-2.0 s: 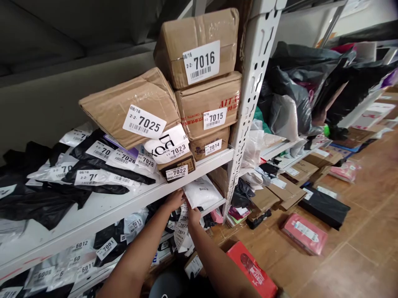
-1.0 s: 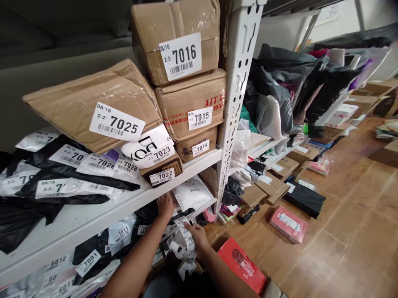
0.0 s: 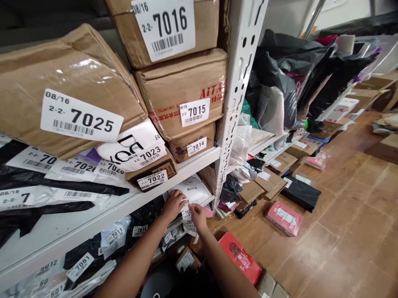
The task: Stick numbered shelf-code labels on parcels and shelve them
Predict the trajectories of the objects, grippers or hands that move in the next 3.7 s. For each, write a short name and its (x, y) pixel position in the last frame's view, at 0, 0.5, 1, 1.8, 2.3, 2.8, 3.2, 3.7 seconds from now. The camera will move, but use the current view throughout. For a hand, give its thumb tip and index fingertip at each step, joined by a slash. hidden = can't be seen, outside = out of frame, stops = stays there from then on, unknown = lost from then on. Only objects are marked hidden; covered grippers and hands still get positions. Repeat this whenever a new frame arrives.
strip of numbered labels: (188, 219) (188, 217) (192, 240) (197, 206) (195, 205) (191, 276) outside outside
white plastic mailer: (193, 190) (193, 190) (193, 190) (188, 194) (183, 196) (177, 196) stops
left hand: (185, 201)/(186, 200) (183, 197)/(184, 199) (184, 198)/(185, 199) (182, 204)/(190, 198) (178, 204)/(183, 193) (192, 241)/(186, 225) outside outside
right hand: (188, 203)/(189, 209) (189, 206)/(191, 213) (194, 219)/(200, 228) (193, 182)/(194, 186) (196, 190)/(199, 195) unknown

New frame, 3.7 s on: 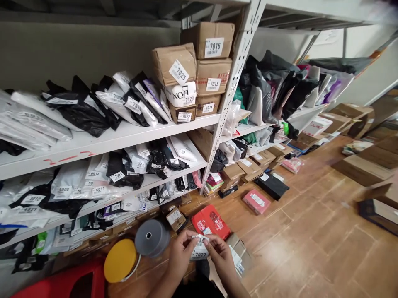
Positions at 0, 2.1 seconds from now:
strip of numbered labels: (200, 248) (191, 204)
right hand: (205, 241)/(203, 239) (193, 201)/(192, 203)

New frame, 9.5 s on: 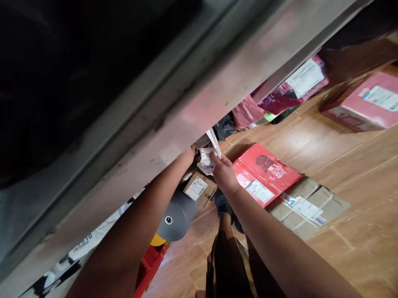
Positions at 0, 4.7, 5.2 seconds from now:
strip of numbered labels: (206, 161) hidden (198, 171)

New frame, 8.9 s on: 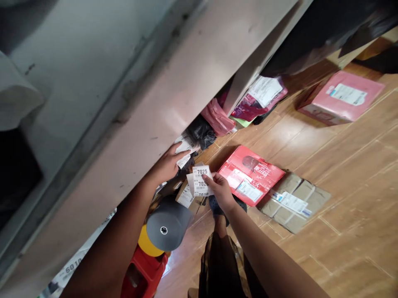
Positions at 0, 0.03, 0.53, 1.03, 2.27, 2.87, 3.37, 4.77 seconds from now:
strip of numbered labels: (201, 181) (202, 179) (213, 160) (205, 152) (219, 173) (214, 147) (207, 151) (212, 205)
pink plastic mailer: (217, 118) (217, 118) (217, 118) (217, 118) (217, 118) (210, 121) (208, 122) (202, 132)
left hand: (178, 164)/(189, 151) (181, 165)/(189, 149) (209, 135)/(210, 132) (194, 129)/(198, 131) (196, 124)/(202, 107) (203, 132)/(199, 141) (205, 136)/(201, 142) (210, 128)/(206, 115)
right hand: (204, 175)/(207, 179) (204, 175)/(208, 177) (215, 155)/(218, 154) (207, 142)/(205, 143) (222, 166)/(222, 170) (218, 138)/(213, 136) (208, 140)/(206, 139) (218, 188)/(219, 200)

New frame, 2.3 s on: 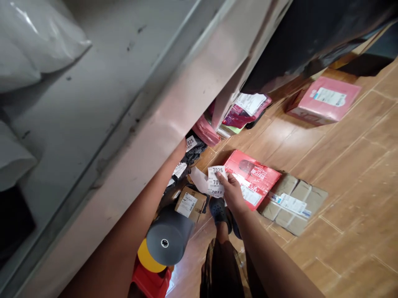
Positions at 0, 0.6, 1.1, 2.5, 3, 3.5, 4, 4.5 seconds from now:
strip of numbered labels: (215, 181) (207, 157) (200, 161) (211, 214) (221, 228) (230, 215) (217, 217) (212, 216)
pink plastic mailer: (206, 131) (200, 133) (199, 134) (196, 140) (190, 133) (191, 139) (193, 138) (197, 136)
left hand: (189, 135)/(193, 119) (196, 143)/(193, 152) (198, 146)/(195, 152) (203, 137)/(199, 124) (217, 150)/(219, 148) (235, 198)/(231, 201) (220, 207)/(216, 206) (208, 204)/(209, 203)
right hand: (217, 174)/(218, 178) (210, 148)/(205, 146) (201, 151)/(199, 150) (215, 196)/(218, 208) (226, 212)/(226, 226) (241, 207)/(231, 210) (184, 141)/(181, 136) (181, 159)/(180, 148)

